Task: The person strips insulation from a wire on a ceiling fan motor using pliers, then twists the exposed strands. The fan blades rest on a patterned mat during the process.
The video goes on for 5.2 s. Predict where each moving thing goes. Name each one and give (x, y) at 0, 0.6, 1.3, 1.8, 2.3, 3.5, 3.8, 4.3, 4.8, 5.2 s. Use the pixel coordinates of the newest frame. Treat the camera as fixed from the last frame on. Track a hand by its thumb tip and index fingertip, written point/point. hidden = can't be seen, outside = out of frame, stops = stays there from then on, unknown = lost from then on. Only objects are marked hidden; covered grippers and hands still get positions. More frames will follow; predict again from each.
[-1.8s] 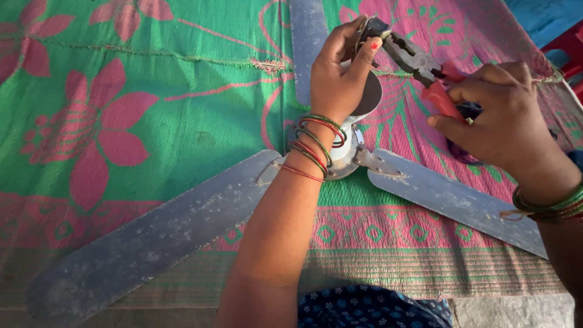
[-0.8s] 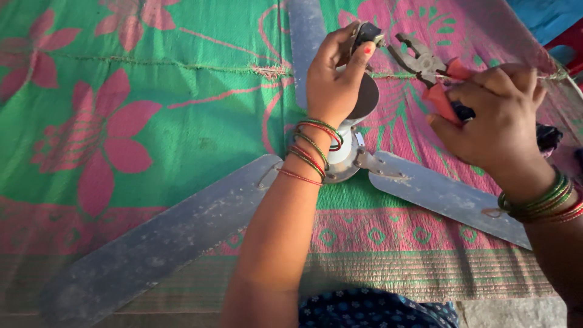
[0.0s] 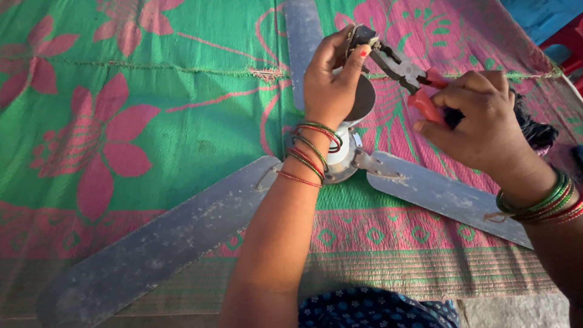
red-handled pliers: (426, 86) (434, 79) (443, 72) (430, 82) (426, 82) (451, 48) (464, 52) (463, 85) (503, 89) (527, 102)
right hand: (421, 128)/(437, 106) (430, 117)/(446, 106) (438, 112)/(450, 100) (428, 127)/(442, 105) (428, 124)/(441, 106) (473, 55)/(468, 46) (461, 81)/(472, 73) (479, 108)/(469, 103) (524, 121)/(505, 130) (576, 112)/(530, 125)

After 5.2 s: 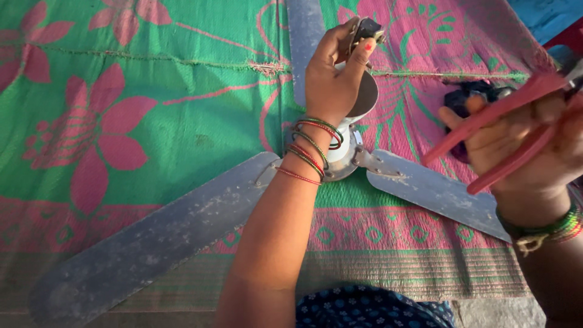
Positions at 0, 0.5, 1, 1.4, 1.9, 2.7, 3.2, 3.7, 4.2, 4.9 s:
red-handled pliers: (537, 105) (501, 94) (445, 84) (435, 81) (444, 73) (438, 84) (433, 82) (455, 62) (449, 73) (434, 82)
right hand: outside/(540, 128) (488, 119)/(480, 112) (432, 118)/(448, 98) (425, 115)/(444, 100) (436, 104)/(454, 93) (428, 120)/(444, 100) (424, 117)/(442, 100) (453, 90)/(467, 74) (439, 111)/(451, 96) (424, 117)/(444, 100)

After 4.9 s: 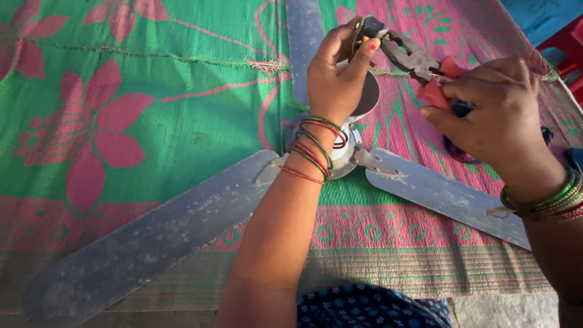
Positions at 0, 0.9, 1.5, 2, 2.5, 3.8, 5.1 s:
red-handled pliers: (437, 79) (449, 66) (433, 82) (441, 71) (433, 82) hidden (414, 130)
right hand: (427, 114)/(447, 98) (447, 98)/(459, 85) (428, 117)/(443, 100) (439, 107)/(456, 91) (423, 111)/(440, 100) (401, 62)/(400, 52) (391, 43)/(393, 36)

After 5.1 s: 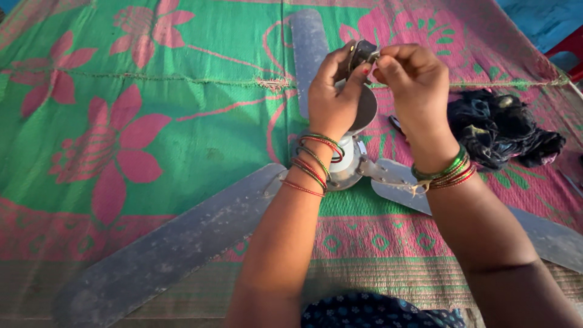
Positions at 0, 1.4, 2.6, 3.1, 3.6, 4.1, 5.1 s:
right hand: (385, 59)/(387, 52) (379, 61)/(383, 56) (378, 60)/(380, 60) (381, 62)/(388, 53) (380, 61)/(381, 59) (382, 61)/(387, 49) (383, 59)/(396, 42)

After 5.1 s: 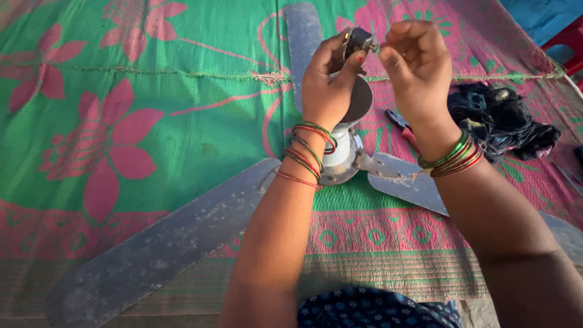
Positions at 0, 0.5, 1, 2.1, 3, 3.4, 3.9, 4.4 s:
right hand: (380, 51)/(394, 32) (374, 49)/(380, 41) (379, 50)/(385, 37) (384, 48)/(394, 33) (382, 48)/(393, 34) (374, 51)/(385, 40) (394, 59)/(402, 49) (373, 45)/(380, 30)

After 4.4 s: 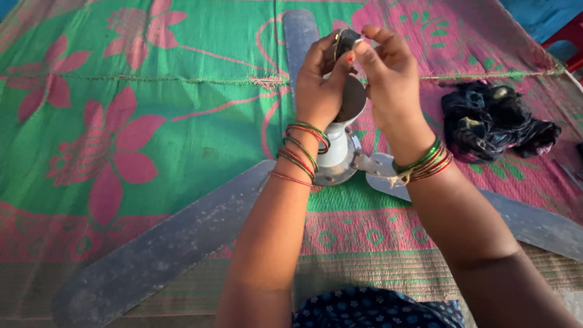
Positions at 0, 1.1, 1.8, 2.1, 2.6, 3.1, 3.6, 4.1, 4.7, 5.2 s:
long metal bolt: (349, 41) (346, 38) (343, 38) (339, 37) (338, 37) (335, 34) (326, 34) (312, 28) (309, 50) (349, 77)
left hand: (351, 56)/(340, 34) (331, 39)/(340, 35) (328, 38)/(335, 36) (323, 33)/(327, 35) (327, 31)/(333, 36) (323, 32)/(332, 27) (314, 29)/(323, 31) (297, 24)/(304, 24) (292, 52)/(299, 49) (339, 87)/(338, 82)
right hand: (360, 47)/(367, 32) (345, 49)/(352, 32) (343, 51)/(352, 34) (343, 50)/(352, 31) (343, 51)/(349, 34) (342, 50)/(349, 33) (341, 50)/(348, 33) (342, 50)/(349, 32) (404, 36)/(395, 29) (410, 115)/(409, 116)

